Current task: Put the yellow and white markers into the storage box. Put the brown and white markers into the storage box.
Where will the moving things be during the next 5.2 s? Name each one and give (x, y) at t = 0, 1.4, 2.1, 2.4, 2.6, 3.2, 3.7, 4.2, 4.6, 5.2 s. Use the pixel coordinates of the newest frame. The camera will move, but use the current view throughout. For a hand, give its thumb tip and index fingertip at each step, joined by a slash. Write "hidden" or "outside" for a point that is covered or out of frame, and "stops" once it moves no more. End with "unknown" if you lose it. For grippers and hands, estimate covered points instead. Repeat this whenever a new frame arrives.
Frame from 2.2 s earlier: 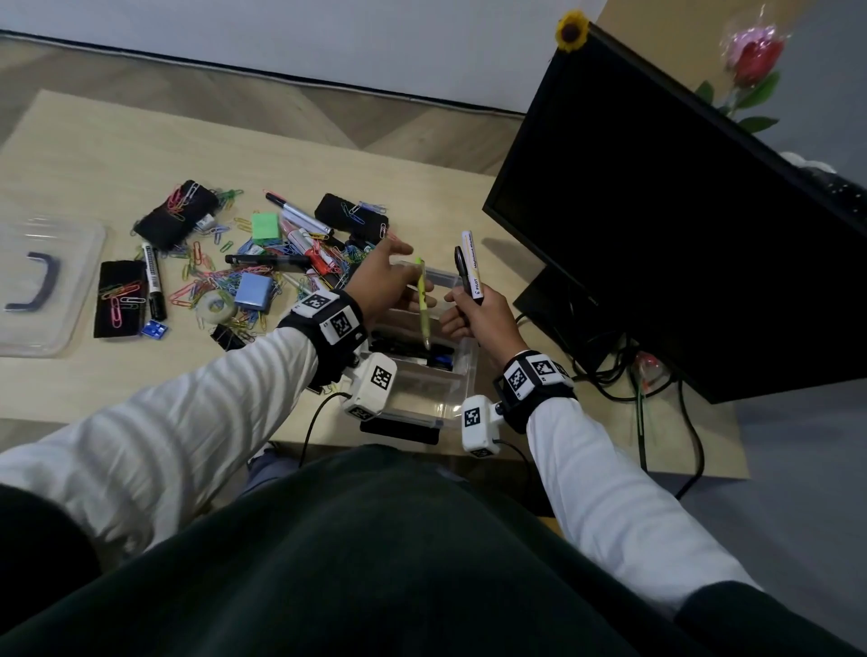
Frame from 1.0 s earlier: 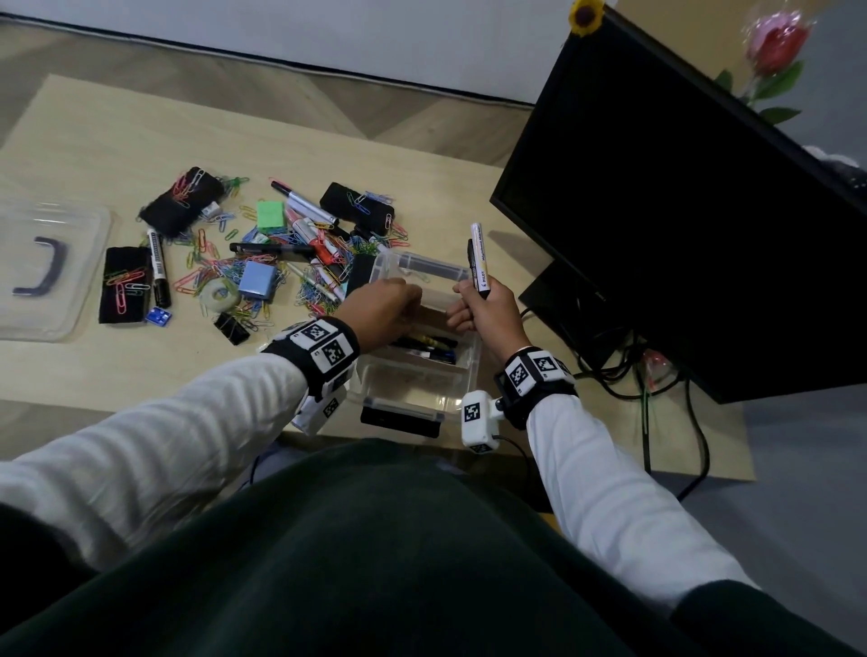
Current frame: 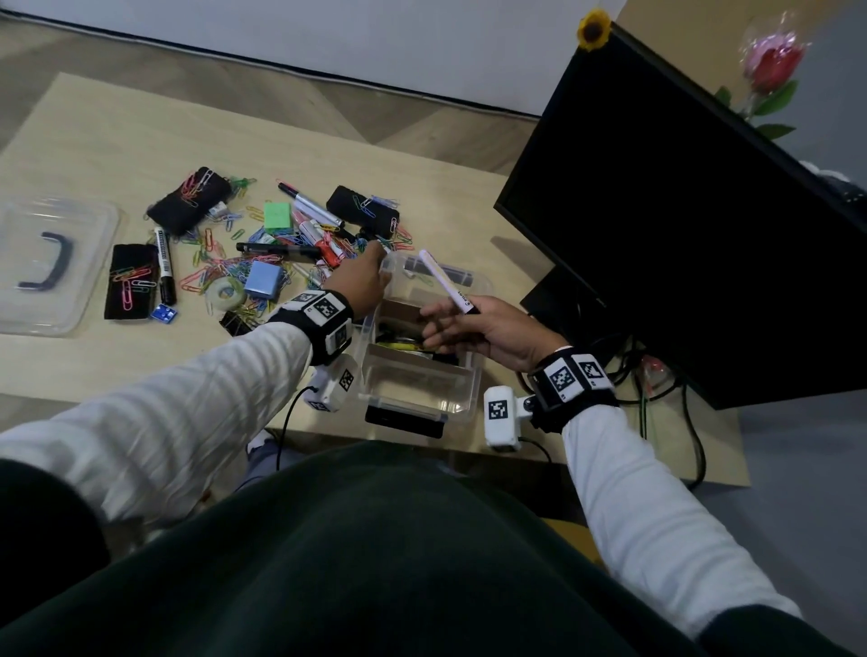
white marker with black print: (447, 282) (412, 336) (400, 339) stops
left hand: (389, 271)/(382, 260) (389, 271)/(381, 259) (388, 272)/(381, 262) (389, 271)/(381, 262) (389, 272)/(381, 261) (387, 271)/(380, 261) (387, 271)/(379, 260) (323, 261)/(319, 268) (206, 284)/(203, 286) (184, 273)/(177, 273)
right hand: (443, 328)/(426, 318) (411, 345)/(430, 338) (426, 344)/(397, 327) (418, 343)/(396, 328) (423, 342)/(398, 327) (439, 345)/(436, 347) (431, 341)/(427, 334) (367, 274)/(382, 285) (278, 294)/(276, 298) (312, 274)/(311, 268)

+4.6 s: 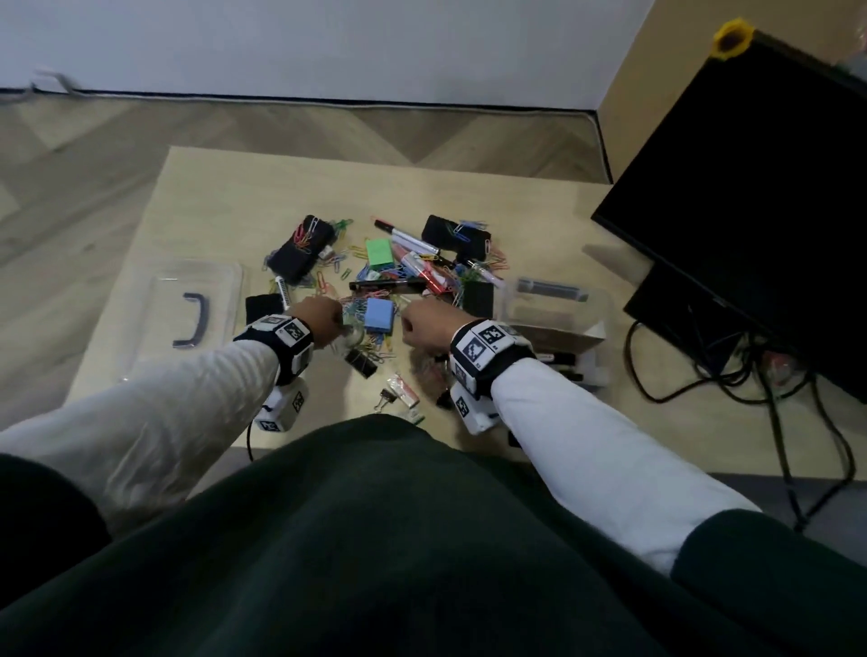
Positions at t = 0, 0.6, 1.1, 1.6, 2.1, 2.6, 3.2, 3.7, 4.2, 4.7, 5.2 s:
white labelled marker with black cap: (284, 295) (288, 297) (317, 291) (378, 274) (368, 288) (354, 291) (357, 286) (389, 272) (496, 290) (561, 321) (580, 331)
dark brown marker: (387, 284) (387, 284) (387, 284) (387, 284) (380, 294) (362, 297) (346, 284) (379, 266) (492, 268) (560, 291) (535, 288)
white marker with black cap: (482, 271) (482, 271) (482, 271) (482, 271) (482, 271) (482, 271) (482, 271) (454, 289) (538, 293) (603, 307) (604, 312)
thin white pen: hidden hidden hidden hidden hidden hidden (400, 256) (420, 271) (529, 247) (614, 260) (590, 281)
left hand: (338, 326)/(333, 328) (312, 317)/(304, 317) (319, 309)/(310, 297) (365, 289)/(358, 276) (354, 305)/(351, 290) (343, 308)/(332, 294) (348, 304)/(329, 304) (390, 286)/(379, 282) (507, 279)/(497, 292) (574, 296)/(569, 311) (538, 286)/(541, 295)
right hand: (411, 330)/(410, 334) (427, 305)/(424, 299) (431, 310)/(432, 304) (427, 287)/(432, 265) (412, 313)/(426, 297) (417, 316)/(426, 305) (419, 294)/(429, 302) (424, 266)/(436, 294) (521, 253)/(524, 294) (598, 274)/(593, 296) (588, 293)/(584, 301)

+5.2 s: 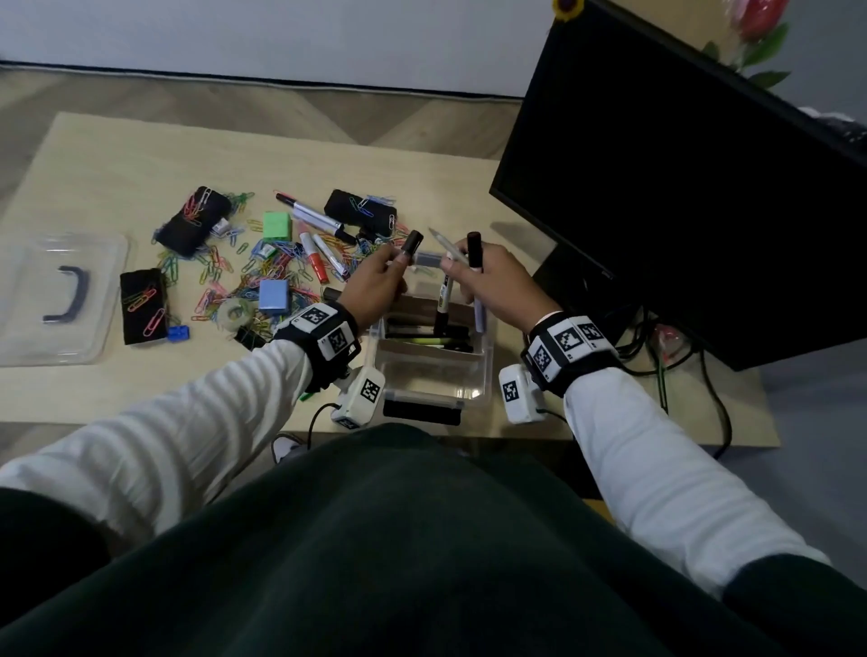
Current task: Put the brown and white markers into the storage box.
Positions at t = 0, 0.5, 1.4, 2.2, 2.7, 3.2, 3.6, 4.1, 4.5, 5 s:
white labelled marker with black cap: (444, 298) (423, 308) (431, 331) hidden hidden hidden hidden hidden hidden hidden
dark brown marker: (402, 256) (355, 240) (418, 304) (434, 335) (443, 339) (434, 342) (434, 342) (434, 342) hidden hidden
white marker with black cap: (477, 282) (481, 286) (489, 293) (483, 297) (484, 296) (469, 281) (466, 290) (444, 312) (434, 343) (424, 337)
thin white pen: (448, 247) (458, 252) (471, 260) (464, 266) (462, 266) (441, 257) (446, 263) (454, 271) (450, 276) (448, 282)
left hand: (405, 253)/(413, 264) (361, 248)/(351, 213) (408, 260)/(390, 265) (424, 321)/(423, 316) (425, 329)/(430, 322) (456, 257)/(448, 255) (461, 270)/(451, 268) (419, 294)/(409, 295) (423, 332)/(420, 313) (410, 299)/(411, 288)
right hand: (445, 258)/(447, 268) (424, 311)/(423, 308) (466, 278)/(468, 292) (463, 277)/(467, 293) (461, 279)/(466, 294) (451, 287)/(457, 277) (449, 301)/(453, 288) (461, 275)/(461, 301) (454, 282)/(458, 305) (457, 282)/(457, 306)

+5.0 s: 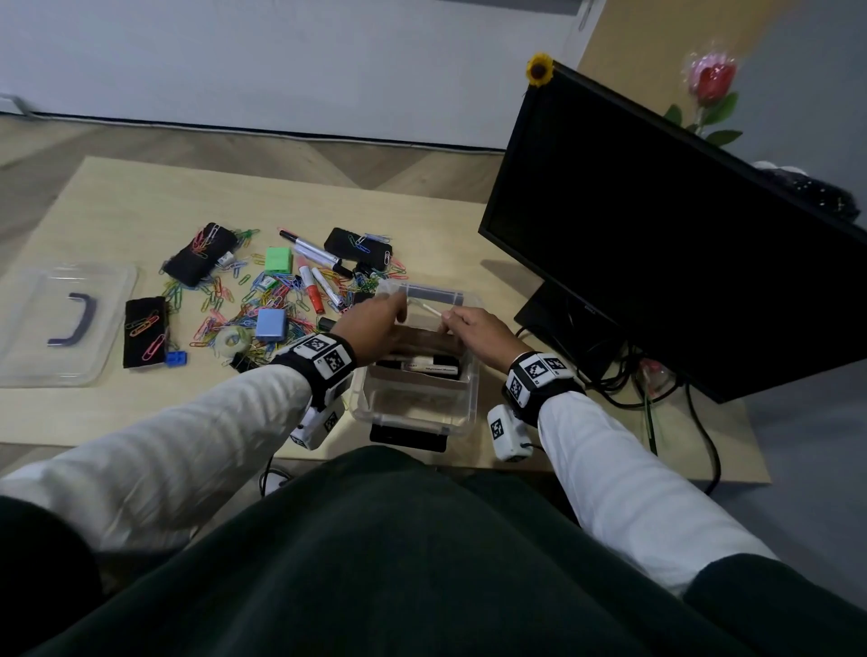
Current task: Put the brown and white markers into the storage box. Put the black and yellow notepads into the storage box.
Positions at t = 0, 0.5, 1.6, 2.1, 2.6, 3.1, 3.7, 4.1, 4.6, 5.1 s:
thin white pen: (435, 312) (414, 345) (392, 354) hidden hidden hidden hidden hidden hidden hidden
black notepad: (199, 255) (199, 255) (199, 255) (199, 255) (204, 246) (210, 251) (221, 262) (229, 257) (227, 256) (261, 253)
yellow and black notepad: (358, 248) (358, 248) (358, 248) (358, 248) (358, 248) (356, 243) (353, 246) (343, 262) (329, 244) (305, 254)
left hand: (399, 327)/(401, 317) (386, 321)/(385, 298) (373, 317)/(377, 299) (250, 317)/(256, 310) (194, 278)/(200, 264) (194, 280)/(198, 250) (208, 296)/(216, 258) (227, 289)/(237, 264) (226, 282)/(223, 267) (241, 274)/(253, 257)
right hand: (444, 311)/(444, 335) (432, 348)/(430, 352) (412, 355)/(417, 351) (335, 286)/(341, 293) (290, 261)/(318, 259) (316, 263)/(340, 242) (343, 254)/(359, 236) (348, 262)/(354, 253) (322, 260)/(341, 243) (285, 263)/(316, 254)

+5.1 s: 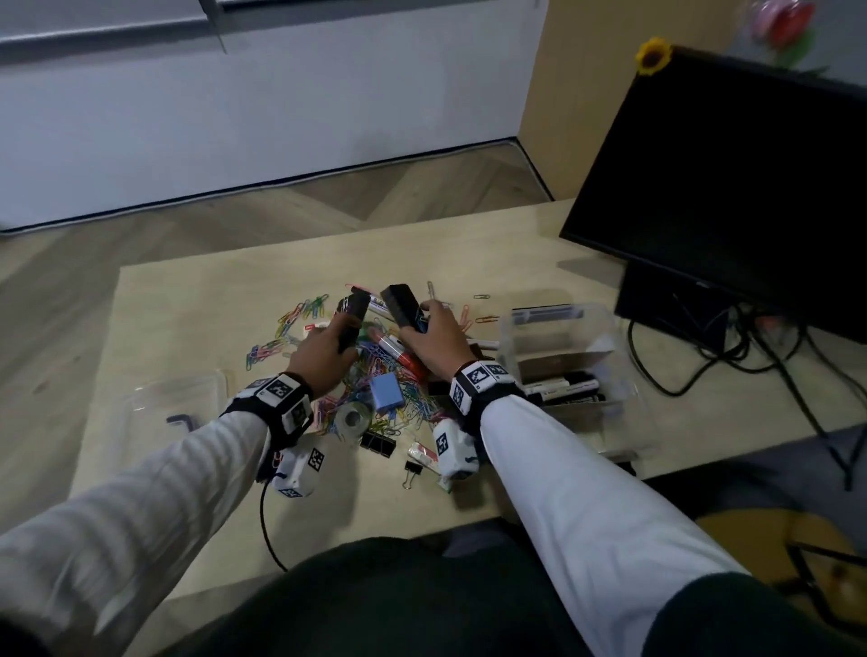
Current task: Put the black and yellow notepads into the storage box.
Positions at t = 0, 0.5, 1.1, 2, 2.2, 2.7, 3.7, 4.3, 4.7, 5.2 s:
black notepad: (351, 320) (359, 358) (361, 378) (367, 396) (373, 396) (375, 396) (374, 389) (386, 417) (391, 430) (390, 428)
yellow and black notepad: (405, 309) (413, 354) (407, 369) (407, 390) (411, 380) (412, 384) (413, 376) (419, 365) (411, 373) (406, 361)
left hand: (353, 349)/(358, 327) (359, 363)/(355, 344) (368, 404)/(365, 371) (378, 387)/(362, 370) (377, 377)/(366, 370) (364, 373)/(362, 379) (367, 373)/(360, 372) (381, 383)/(383, 379) (407, 396)/(396, 372) (398, 386)/(395, 389)
right hand: (400, 326)/(420, 306) (395, 341)/(410, 348) (410, 376)/(409, 367) (366, 367)/(407, 366) (383, 365)/(400, 372) (394, 373)/(394, 378) (382, 366)/(409, 364) (422, 342)/(414, 364) (406, 356)/(396, 376) (401, 335)/(386, 356)

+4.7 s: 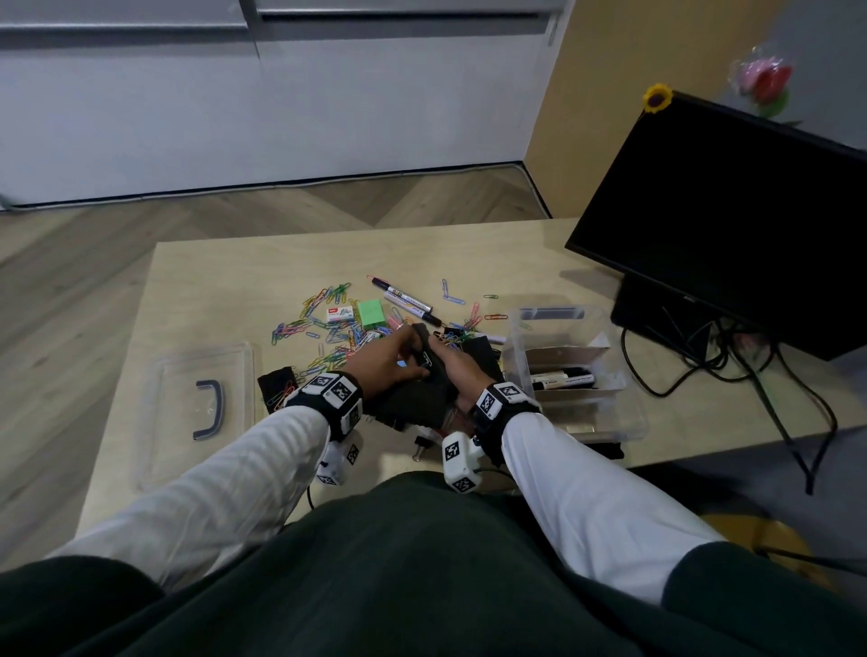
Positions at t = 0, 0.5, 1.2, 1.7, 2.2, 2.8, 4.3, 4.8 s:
black notepad: (409, 402) (409, 401) (403, 398) (406, 404) (417, 386) (503, 372) (514, 381) (521, 335)
yellow and black notepad: (428, 355) (427, 341) (429, 329) (431, 333) (475, 321) (608, 281) (559, 338) (613, 335)
left hand: (427, 372)/(417, 351) (419, 363)/(416, 365) (417, 357)/(412, 342) (413, 355)/(405, 361) (429, 338)/(411, 358) (516, 339)/(513, 340) (529, 343)/(528, 341) (518, 307)/(515, 310)
right hand: (427, 338)/(414, 357) (425, 317)/(407, 338) (434, 300)/(422, 308) (435, 305)/(420, 312) (450, 311)/(468, 269) (558, 299)/(553, 251) (525, 357)/(554, 361) (550, 323)/(538, 331)

